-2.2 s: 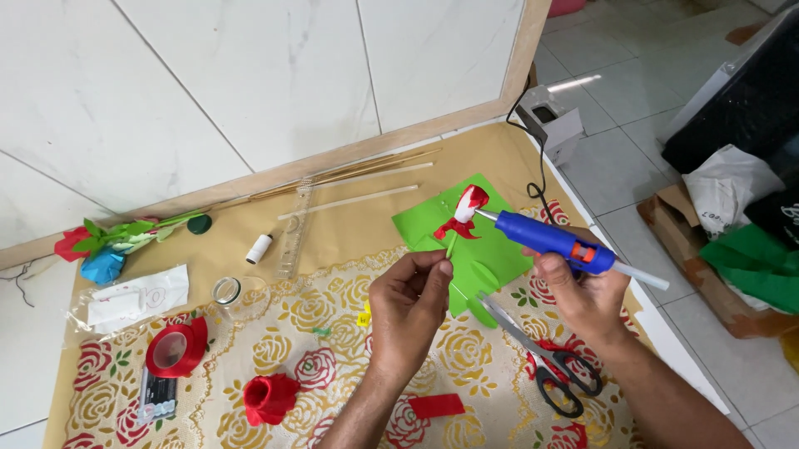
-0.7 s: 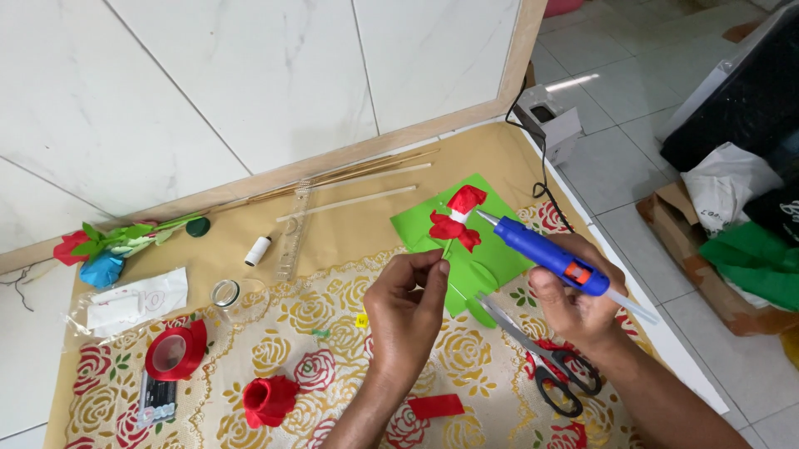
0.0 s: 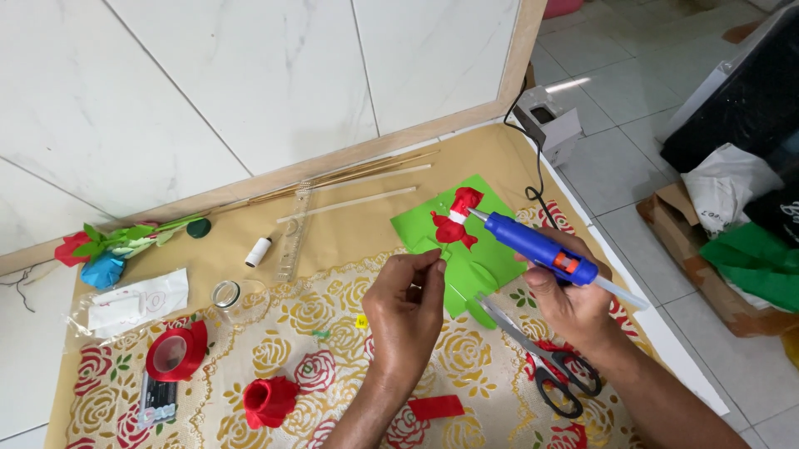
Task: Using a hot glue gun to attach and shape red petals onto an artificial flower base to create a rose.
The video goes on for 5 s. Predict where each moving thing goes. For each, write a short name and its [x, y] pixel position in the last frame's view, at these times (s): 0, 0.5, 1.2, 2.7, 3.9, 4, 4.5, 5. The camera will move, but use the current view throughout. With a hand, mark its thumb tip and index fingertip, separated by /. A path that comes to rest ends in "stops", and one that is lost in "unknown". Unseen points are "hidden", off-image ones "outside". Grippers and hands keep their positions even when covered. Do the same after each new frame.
blue hot glue gun: [539, 246] [539, 248] [626, 149] [465, 305] stops
red ribbon rose on a thin stem: [457, 218] [454, 216] [354, 208] outside outside outside outside outside
short red ribbon strip: [436, 407] [436, 407] [436, 407] outside outside outside outside outside
left hand: [439, 266]/[441, 258] [437, 264]/[439, 259] [345, 279]/[343, 265] outside outside outside outside outside
right hand: [531, 279]/[535, 238] [530, 279]/[530, 247] [639, 150]/[637, 156] outside outside outside outside outside

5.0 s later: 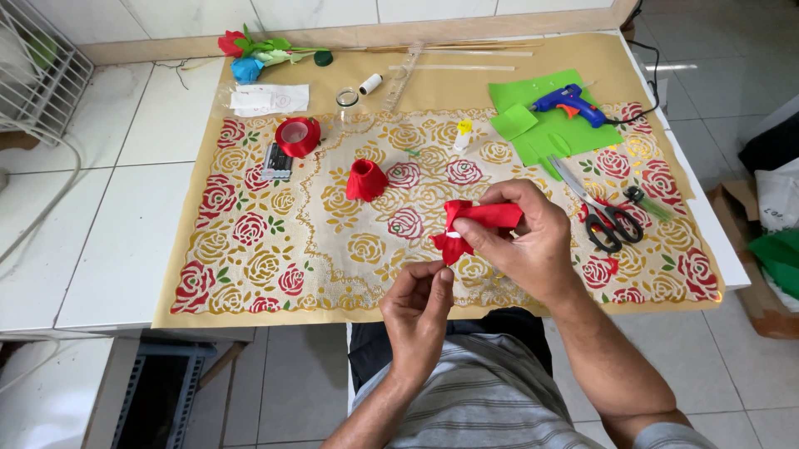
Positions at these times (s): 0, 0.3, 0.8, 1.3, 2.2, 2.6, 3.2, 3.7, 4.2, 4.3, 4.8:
red ribbon rose on a thin stem: [453, 233] [453, 235] [449, 235] [444, 230] [442, 242] [426, 237] [411, 236] [409, 239] [422, 239] [427, 228] [438, 216]
short red ribbon strip: [491, 216] [491, 221] [485, 221] [476, 217] [487, 219] [459, 228] [432, 228] [441, 230] [452, 228] [451, 218] [455, 208]
left hand: [447, 274]/[448, 272] [447, 276]/[448, 273] [445, 276]/[446, 272] [438, 271]/[440, 274] [440, 278]/[438, 277] [427, 273]/[426, 275] [414, 273]/[412, 270] [415, 273]/[418, 270] [424, 271]/[427, 271] [426, 262]/[428, 261] [435, 249]/[439, 248]
right hand: [461, 223]/[484, 203] [461, 225]/[481, 199] [456, 222]/[482, 187] [506, 221]/[512, 192] [458, 237]/[523, 195] [471, 259]/[515, 209] [392, 275]/[443, 228] [446, 236]/[448, 228] [448, 236]/[474, 209] [463, 236]/[488, 201] [445, 295]/[446, 284]

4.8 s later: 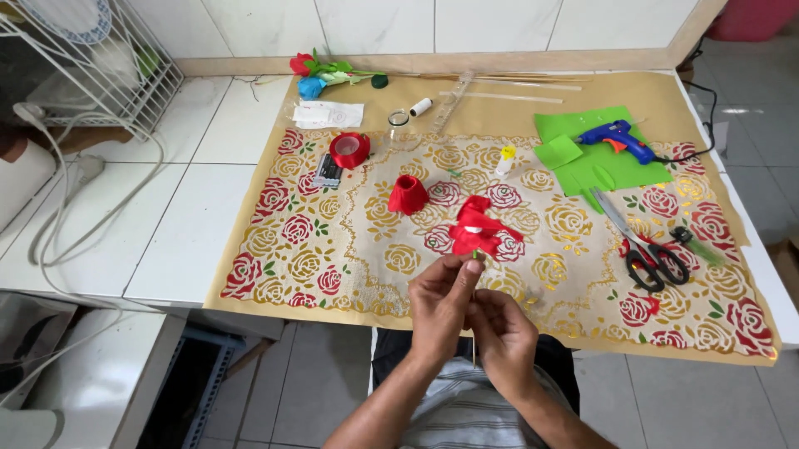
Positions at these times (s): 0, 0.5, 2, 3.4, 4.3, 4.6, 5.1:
red ribbon rose on a thin stem: [473, 231] [448, 244] [458, 258] [456, 266] [458, 264] [456, 265] [456, 258]
short red ribbon strip: [491, 223] [465, 231] [467, 253] [473, 272] [471, 275] [469, 275] [466, 238]
left hand: [468, 260]/[471, 261] [432, 241]/[439, 205] [446, 247]/[456, 232] [450, 255]/[457, 242] [450, 252]/[457, 242] stops
right hand: [472, 309]/[473, 298] [458, 321]/[459, 313] [470, 259]/[479, 252] [465, 238]/[462, 237] [465, 243]/[464, 238] [464, 246]/[465, 240] [462, 254]/[487, 199]

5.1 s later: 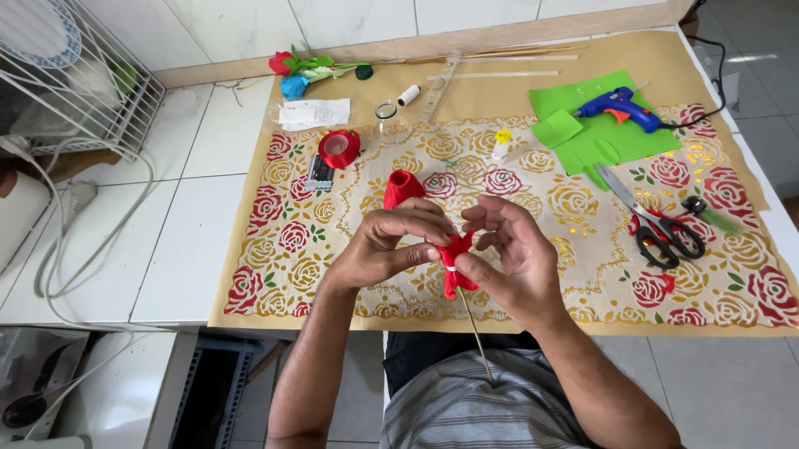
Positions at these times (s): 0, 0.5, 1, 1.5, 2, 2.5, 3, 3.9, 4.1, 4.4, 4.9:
red ribbon rose on a thin stem: [453, 267] [454, 262] [450, 258] [445, 247] [448, 253] [450, 243] [447, 243] [449, 243] [449, 242] [448, 243] [444, 246]
left hand: [443, 257]/[449, 244] [445, 253]/[451, 242] [439, 258]/[443, 236] [426, 241]/[432, 228] [435, 247]/[446, 234] [440, 231]/[448, 219] stops
right hand: [459, 262]/[481, 200] [453, 263]/[474, 199] [468, 327]/[455, 320] [455, 325]/[452, 310] [457, 331]/[453, 312] [495, 228]/[492, 216] [481, 247]/[471, 218] [469, 232]/[475, 203] [468, 233]/[475, 208] [463, 233]/[472, 209] [458, 234]/[469, 202]

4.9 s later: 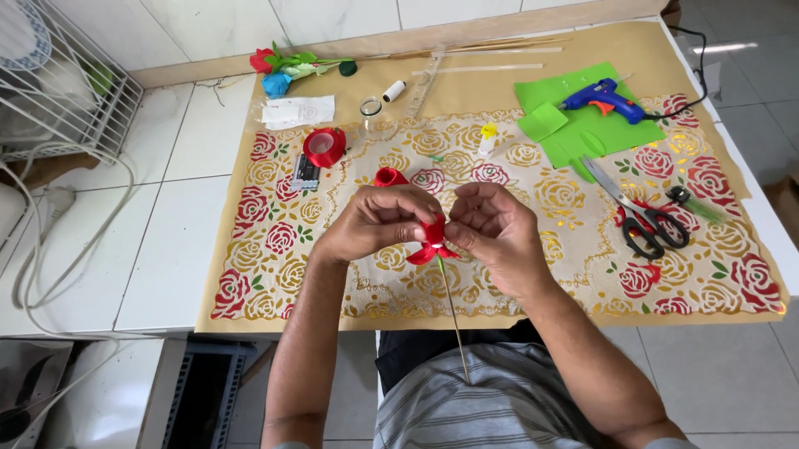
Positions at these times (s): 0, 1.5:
right hand: [447, 231]/[458, 198] [439, 237]/[445, 229]

